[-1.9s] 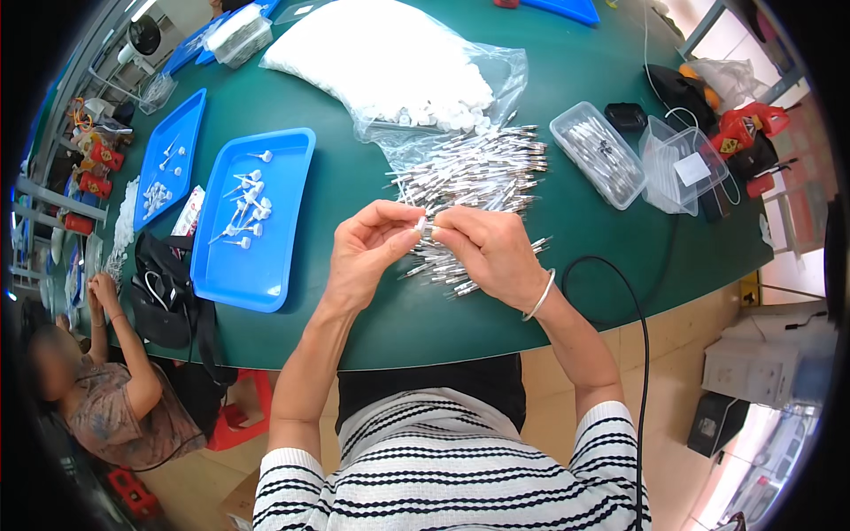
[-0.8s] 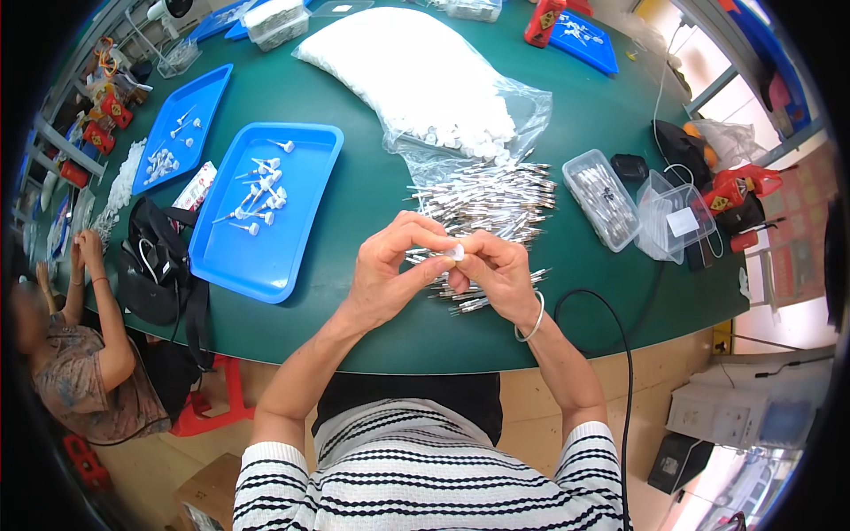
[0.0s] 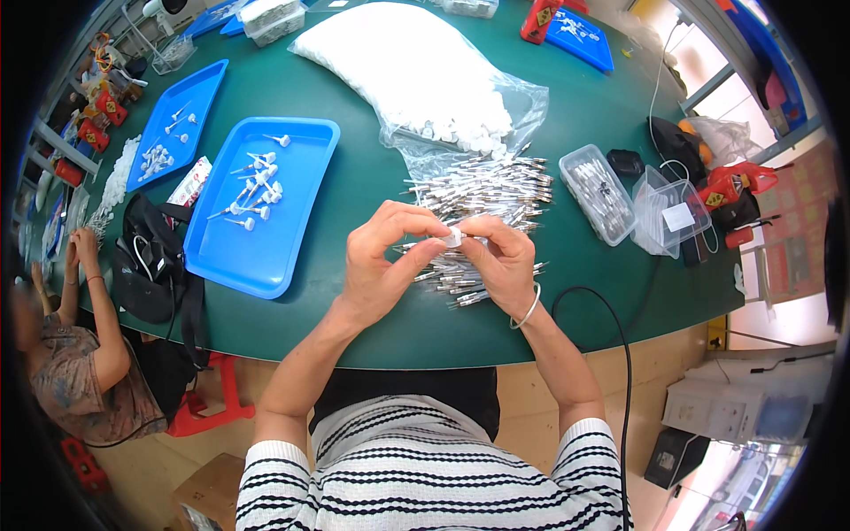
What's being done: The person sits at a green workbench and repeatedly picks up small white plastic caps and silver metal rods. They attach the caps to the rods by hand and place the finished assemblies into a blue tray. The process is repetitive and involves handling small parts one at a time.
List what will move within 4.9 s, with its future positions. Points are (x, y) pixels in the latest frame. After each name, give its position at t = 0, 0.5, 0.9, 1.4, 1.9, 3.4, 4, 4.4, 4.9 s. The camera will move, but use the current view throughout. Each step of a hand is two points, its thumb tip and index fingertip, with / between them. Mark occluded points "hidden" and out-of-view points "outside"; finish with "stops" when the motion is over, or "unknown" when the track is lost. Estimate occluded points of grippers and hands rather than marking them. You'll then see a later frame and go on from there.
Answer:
white plastic cap with metal rod: (453, 238) (450, 239) (454, 242) (453, 242) (451, 243) (460, 235) (456, 236) (291, 170) hidden
left hand: (436, 245)/(440, 230) (436, 238)/(426, 238) (443, 243)/(436, 250) (438, 238)/(429, 234) (437, 238)/(432, 242) (435, 236)/(437, 244) (440, 229)/(447, 245) (278, 174)/(291, 188) (294, 183)/(277, 181)
right hand: (459, 242)/(456, 232) (457, 243)/(455, 231) (460, 245)/(459, 235) (458, 245)/(459, 232) (454, 250)/(459, 239) (461, 246)/(466, 235) (455, 248)/(462, 237) (549, 207)/(555, 179) (517, 301)/(518, 293)

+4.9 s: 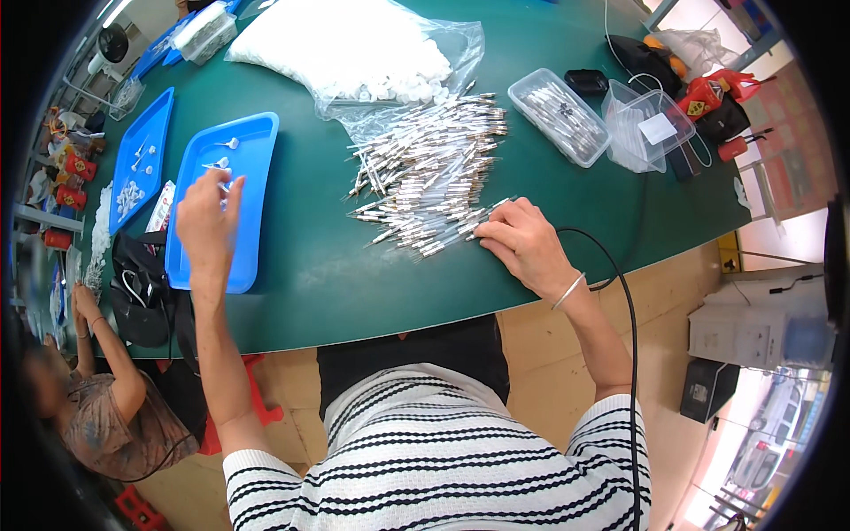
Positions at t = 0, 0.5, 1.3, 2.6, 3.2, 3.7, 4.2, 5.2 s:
silver metal rod: hidden (482, 246) (425, 133) (419, 151) (416, 153) (414, 153) (426, 150) (433, 152)
left hand: (241, 178)/(226, 181) (401, 107)/(398, 101) (378, 157)/(390, 160) (383, 165)/(383, 162) (380, 162)/(379, 160) (378, 163)/(381, 158) stops
right hand: (490, 243)/(487, 235) (492, 245)/(496, 240) (423, 144)/(410, 135) (415, 158)/(412, 144) (412, 159)/(409, 148) (413, 157)/(410, 148) (422, 152)/(421, 147) (419, 154)/(422, 151)

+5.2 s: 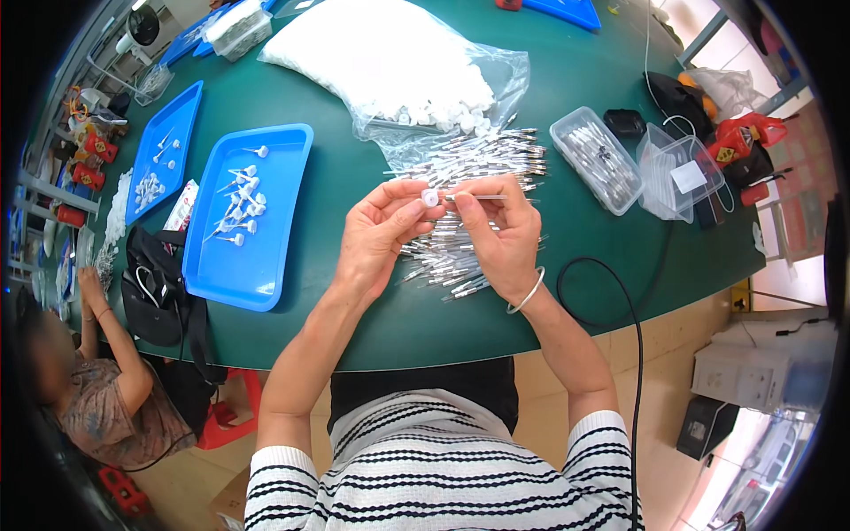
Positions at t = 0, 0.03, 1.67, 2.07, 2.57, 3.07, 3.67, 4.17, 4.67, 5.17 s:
silver metal rod: (477, 196) (476, 197) (470, 202) (467, 202) (465, 203) (463, 202) (461, 204) (460, 203) (460, 206) (446, 208)
right hand: (462, 198)/(465, 194) (461, 198)/(465, 194) (455, 205)/(465, 199) (453, 205)/(465, 200) (453, 204)/(461, 203) (453, 204)/(463, 202) (453, 209)/(463, 205) (449, 207)/(460, 203) (453, 208)/(449, 198) (452, 212)/(456, 208)

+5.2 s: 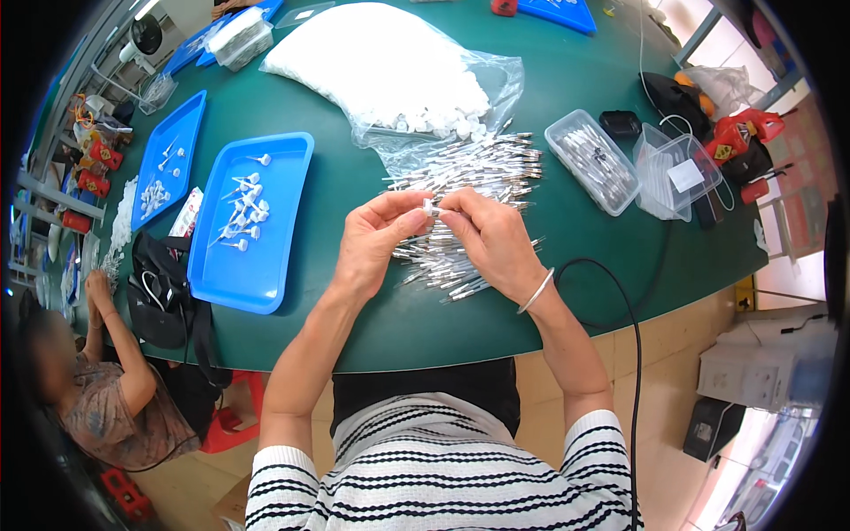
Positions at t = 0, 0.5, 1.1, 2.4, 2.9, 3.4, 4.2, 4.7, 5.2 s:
white plastic cap: (429, 207) (432, 215) (432, 209) (446, 226) (446, 215) (440, 218) stops
left hand: (420, 214)/(426, 196) (424, 219)/(430, 204) (425, 222)/(423, 202) (440, 238)/(436, 219) (428, 228)/(418, 213) (425, 227)/(416, 220) (418, 215)/(414, 213) (420, 225)/(412, 224) (419, 220)/(423, 224)
right hand: (447, 216)/(451, 211) (447, 225)/(454, 228) (445, 222)/(448, 222) (451, 229)/(440, 236) (451, 222)/(448, 214) (446, 228)/(445, 217) stops

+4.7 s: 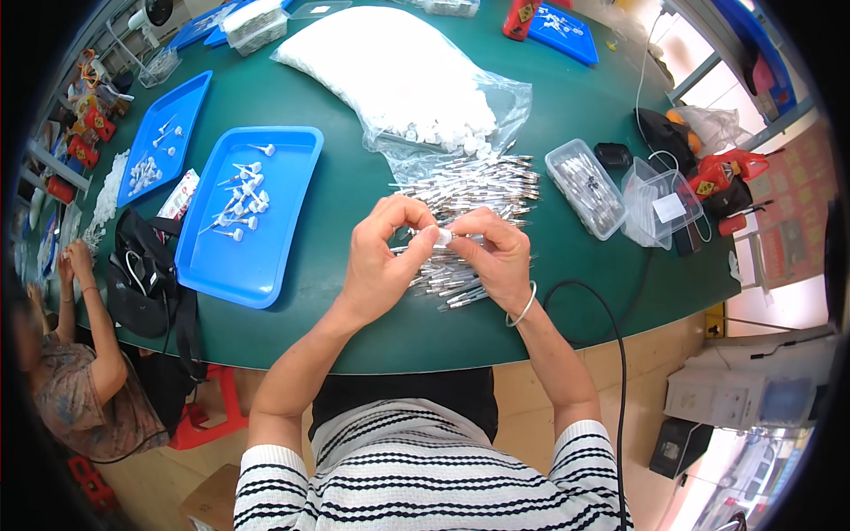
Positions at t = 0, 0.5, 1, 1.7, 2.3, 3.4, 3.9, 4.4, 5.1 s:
white plastic cap: (442, 238) (447, 233) (455, 230) (450, 228) (458, 228) hidden hidden hidden hidden
silver metal rod: hidden hidden hidden hidden hidden hidden hidden (541, 222) (477, 199)
left hand: (433, 233)/(425, 231) (432, 229)/(435, 232) (433, 219)/(439, 224) (434, 223)/(429, 229) (435, 224)/(438, 235) (267, 157)/(258, 154) (440, 165)/(437, 160) (461, 148)/(451, 140) (431, 222)/(434, 206)
right hand: (449, 244)/(451, 233) (448, 242)/(449, 229) (454, 238)/(457, 225) (452, 239)/(457, 228) (455, 240)/(461, 230) (531, 287)/(531, 282) (515, 296)/(514, 292) (532, 245)/(530, 226) (468, 206)/(463, 199)

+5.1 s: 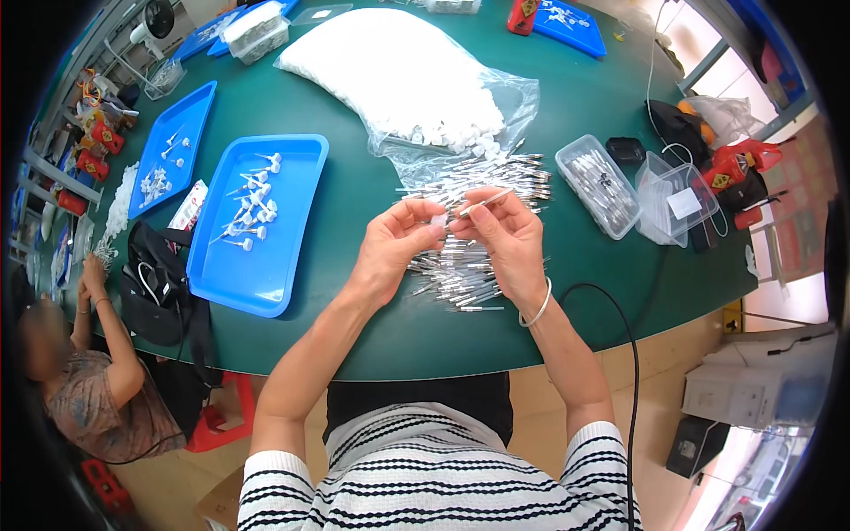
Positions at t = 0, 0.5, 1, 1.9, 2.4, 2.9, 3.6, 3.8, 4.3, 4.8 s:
silver metal rod: (483, 202) (492, 207) (480, 218) (474, 233) (486, 220) (482, 222) (483, 221) (483, 222) (483, 221) (494, 218)
left hand: (438, 227)/(441, 210) (432, 221)/(440, 208) (441, 228)/(448, 227) (437, 245)/(438, 252) (443, 230)/(447, 225) (441, 228)/(444, 226) (442, 228)/(444, 227) (440, 226)/(443, 226) (431, 221)/(436, 203) (429, 225)/(441, 212)
right hand: (475, 209)/(470, 203) (478, 213)/(478, 203) (465, 226)/(463, 214) (465, 244)/(460, 237) (473, 228)/(472, 213) (470, 229)/(469, 214) (472, 227)/(470, 214) (473, 226)/(471, 213) (474, 224)/(469, 216) (479, 219)/(478, 217)

